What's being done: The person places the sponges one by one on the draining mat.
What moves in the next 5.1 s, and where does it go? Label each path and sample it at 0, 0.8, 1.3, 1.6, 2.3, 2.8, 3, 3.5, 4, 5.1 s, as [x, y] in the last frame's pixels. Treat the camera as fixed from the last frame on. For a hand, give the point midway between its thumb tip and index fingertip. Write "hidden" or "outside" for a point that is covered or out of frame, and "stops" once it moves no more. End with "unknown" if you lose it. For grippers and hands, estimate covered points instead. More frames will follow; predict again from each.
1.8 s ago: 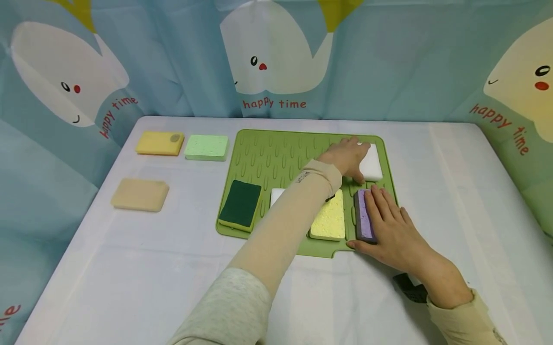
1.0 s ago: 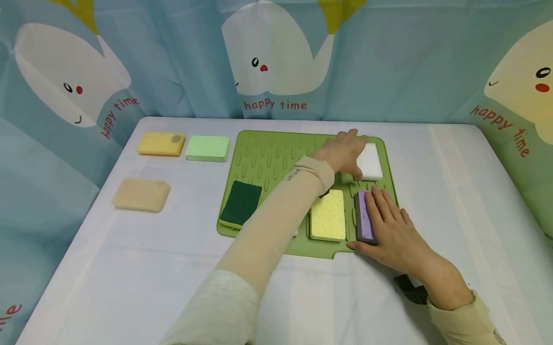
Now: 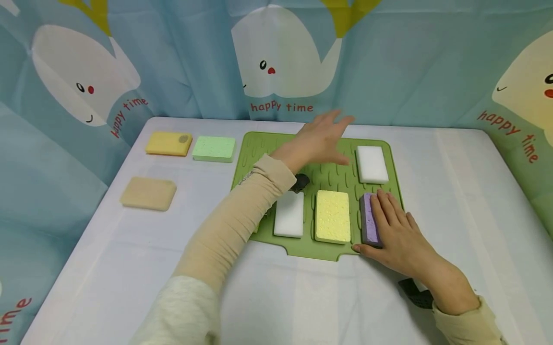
left hand: [364, 139] [328, 128] [303, 135] [290, 137] [254, 136] [237, 141] stops

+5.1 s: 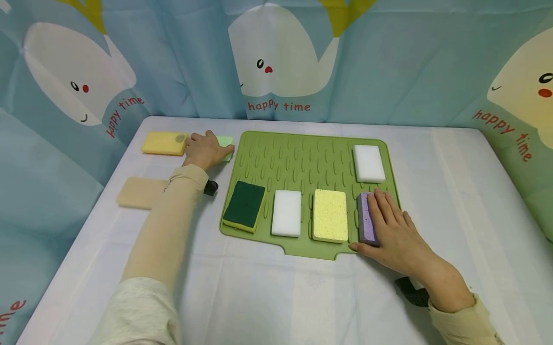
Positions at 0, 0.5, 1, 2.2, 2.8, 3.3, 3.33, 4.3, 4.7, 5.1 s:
light green sponge: [215, 147] [220, 143] [232, 140] [267, 136] [280, 147] [292, 150] [292, 151] [310, 155] [319, 158] [328, 158]
left hand: [230, 142] [237, 137] [248, 132] [285, 130] [298, 141] [310, 147] [311, 148] [331, 157] [339, 162] [348, 165]

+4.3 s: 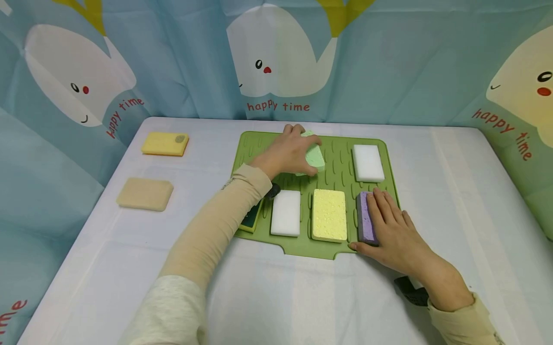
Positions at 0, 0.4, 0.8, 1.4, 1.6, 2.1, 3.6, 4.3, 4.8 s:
light green sponge: [308, 154] [317, 157] [326, 158] [335, 160] stops
left hand: [330, 157] [338, 162] [347, 165] [355, 162] [357, 163] [356, 163] [325, 129] [291, 129] [268, 138]

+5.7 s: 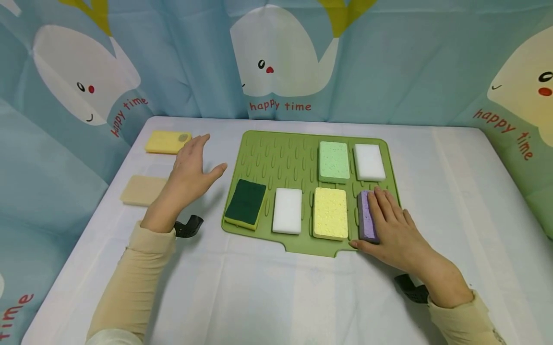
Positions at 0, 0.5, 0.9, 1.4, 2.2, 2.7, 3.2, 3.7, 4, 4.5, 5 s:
beige sponge: [145, 191] [145, 191] [145, 191] [145, 191] [154, 190] [155, 190] [163, 186] [171, 182] [178, 179] [186, 177] [197, 173]
left hand: [227, 150] [204, 154] [189, 160] [178, 174] [170, 184] [170, 184] [177, 176] [189, 172] [195, 169] [205, 167] [215, 162]

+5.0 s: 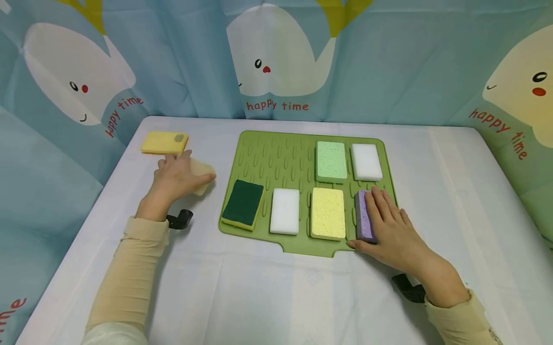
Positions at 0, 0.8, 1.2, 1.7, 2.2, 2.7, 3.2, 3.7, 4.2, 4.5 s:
beige sponge: [194, 174] [210, 162] [219, 157] [236, 154] [249, 152] [262, 154] [271, 156] [281, 158] [289, 160] [290, 160]
left hand: [211, 163] [231, 157] [238, 150] [254, 145] [269, 145] [282, 149] [292, 155] [302, 158] [310, 162] [311, 163]

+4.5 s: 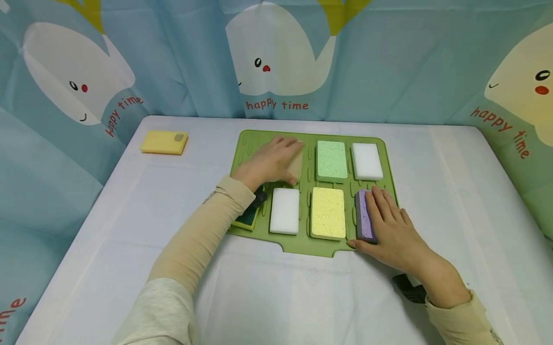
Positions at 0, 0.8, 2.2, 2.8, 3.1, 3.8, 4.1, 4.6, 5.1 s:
left hand: [311, 163] [311, 159] [271, 137] [242, 138] [225, 135] [198, 134] [189, 133] stops

